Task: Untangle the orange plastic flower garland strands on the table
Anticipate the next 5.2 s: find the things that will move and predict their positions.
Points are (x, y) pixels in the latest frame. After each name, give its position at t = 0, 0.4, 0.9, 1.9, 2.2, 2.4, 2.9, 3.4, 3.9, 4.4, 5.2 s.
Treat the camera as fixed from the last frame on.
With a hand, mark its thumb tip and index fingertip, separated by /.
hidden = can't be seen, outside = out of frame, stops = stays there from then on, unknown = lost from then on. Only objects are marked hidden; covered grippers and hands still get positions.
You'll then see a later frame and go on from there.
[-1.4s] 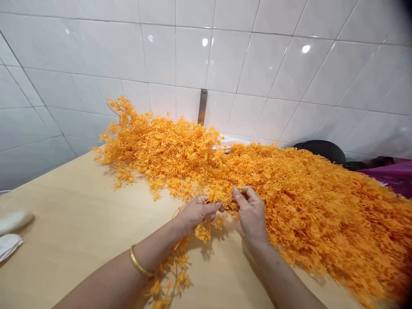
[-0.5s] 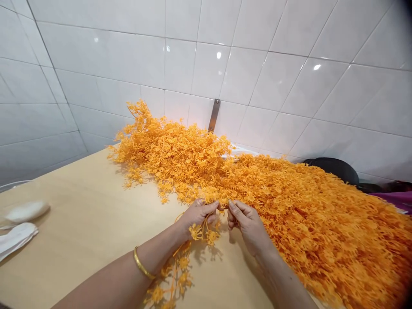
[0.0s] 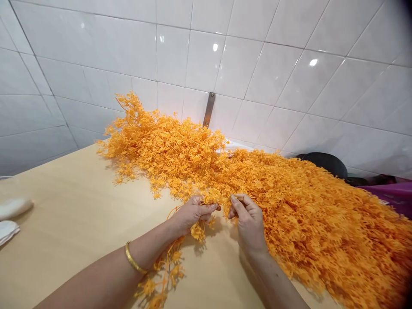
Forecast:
orange plastic flower sprig: (177, 249) (175, 255) (174, 251) (177, 249) (175, 252) (174, 251) (175, 251) (175, 255) (176, 254) (175, 253) (178, 257)
left hand: (222, 206)/(219, 211) (219, 209)/(209, 209) (215, 212)/(205, 214) (222, 212)/(215, 216) (219, 214)/(207, 214) (218, 215)/(210, 214) (220, 216)/(216, 221) (230, 215)/(213, 217) (225, 211)/(223, 220) (226, 217)/(220, 222) (224, 211)/(225, 221)
right hand: (233, 197)/(231, 204) (342, 181)/(341, 201) (227, 202)/(226, 203) (230, 201)/(232, 212) (289, 185)/(289, 193) (250, 195)/(249, 190) (222, 206)/(223, 218) (236, 195)/(239, 209) (259, 194)/(259, 190) (224, 208)/(223, 210) (271, 191)/(272, 189)

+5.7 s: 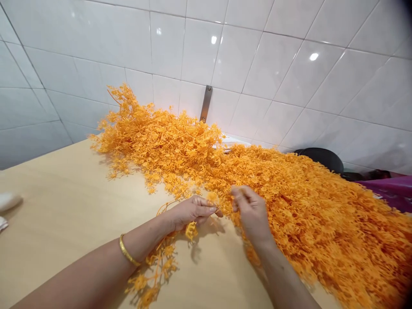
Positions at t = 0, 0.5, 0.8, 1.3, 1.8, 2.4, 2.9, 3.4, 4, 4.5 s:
orange plastic flower sprig: (169, 247) (169, 251) (168, 250) (167, 249) (167, 248) (171, 237) (179, 233) (184, 241) (181, 239) (186, 246)
left hand: (218, 209)/(220, 220) (222, 216)/(223, 226) (222, 218)/(223, 226) (221, 217)/(223, 226) (213, 200)/(214, 205) (200, 168)/(199, 170) (210, 191)/(204, 187) (211, 192)/(208, 191) (209, 190)/(204, 193) (216, 188)/(213, 201)
right hand: (245, 186)/(246, 199) (224, 199)/(225, 196) (217, 207)/(218, 206) (229, 192)/(231, 202) (298, 190)/(310, 181) (207, 191)/(210, 194) (226, 198)/(219, 193) (215, 206)/(207, 190) (208, 205)/(207, 192) (222, 200)/(219, 201)

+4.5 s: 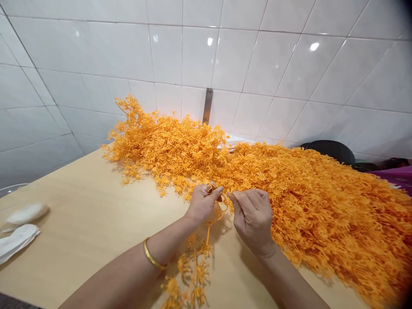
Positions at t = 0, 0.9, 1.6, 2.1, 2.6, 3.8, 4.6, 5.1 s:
orange plastic flower sprig: (201, 245) (193, 241) (202, 244) (190, 246) (186, 246) (190, 231) (190, 246) (193, 250)
left hand: (224, 187)/(223, 200) (206, 183)/(209, 187) (227, 201)/(224, 199) (231, 202)/(225, 206) (212, 186)/(204, 196) (206, 181)/(207, 191) (219, 197)/(219, 197) (225, 208)/(216, 217)
right hand: (231, 198)/(229, 199) (223, 202)/(218, 196) (229, 203)/(226, 204) (273, 181)/(270, 185) (299, 185)/(308, 177) (257, 198)/(257, 189) (221, 209)/(220, 216) (274, 188)/(272, 193)

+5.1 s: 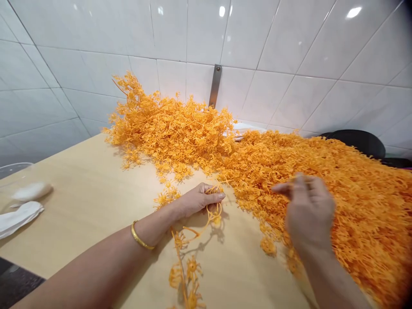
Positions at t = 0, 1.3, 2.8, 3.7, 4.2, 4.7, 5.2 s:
orange plastic flower sprig: (190, 239) (194, 244) (223, 257) (200, 222) (203, 222) (204, 228) (201, 229)
left hand: (228, 198)/(216, 207) (230, 189)/(216, 203) (193, 215)/(198, 233) (221, 177)/(211, 176) (225, 185)/(217, 187) (230, 188)/(220, 197) (229, 190)/(223, 195)
right hand: (288, 180)/(283, 186) (223, 249)/(248, 266) (244, 196)/(243, 200) (244, 181)/(245, 176) (243, 183)/(239, 197) (276, 173)/(267, 182) (262, 184)/(260, 176)

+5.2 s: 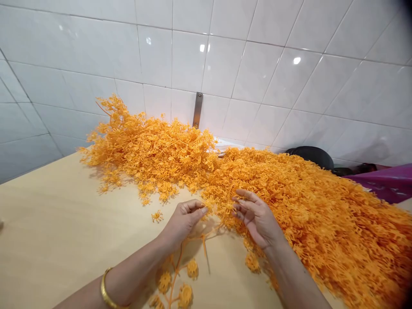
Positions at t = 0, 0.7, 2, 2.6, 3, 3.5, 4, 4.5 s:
orange plastic flower sprig: (185, 253) (183, 260) (180, 261) (177, 264) (175, 267) (174, 272) (183, 265) (193, 259)
left hand: (211, 208)/(206, 213) (210, 209)/(204, 216) (210, 210)/(201, 222) (213, 217)/(212, 225) (215, 219)/(203, 231) (219, 223)/(208, 233) (201, 204)/(200, 208) (197, 199)/(191, 206)
right hand: (240, 200)/(239, 192) (269, 188)/(269, 187) (243, 196)/(242, 193) (209, 219)/(206, 214) (245, 194)/(240, 202) (220, 206)/(226, 218) unknown

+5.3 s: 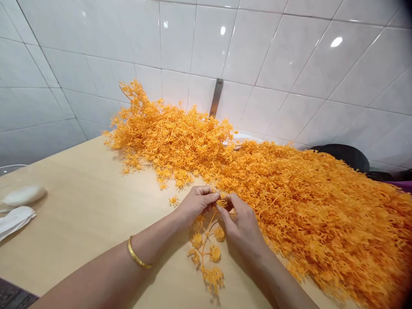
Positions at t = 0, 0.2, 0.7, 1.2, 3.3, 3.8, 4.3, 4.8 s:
orange plastic flower sprig: (209, 237) (208, 239) (209, 226) (211, 227) (223, 223) (228, 220) (231, 218) (231, 212)
left hand: (223, 194)/(216, 203) (225, 196)/(216, 204) (210, 182)/(207, 191) (207, 180)/(208, 189) (220, 196)/(220, 197) (222, 193)/(221, 201) (225, 196)/(221, 203) (217, 188)/(215, 193)
right hand: (222, 206)/(221, 210) (221, 207)/(219, 210) (251, 230)/(246, 228) (247, 214)/(238, 201) unknown

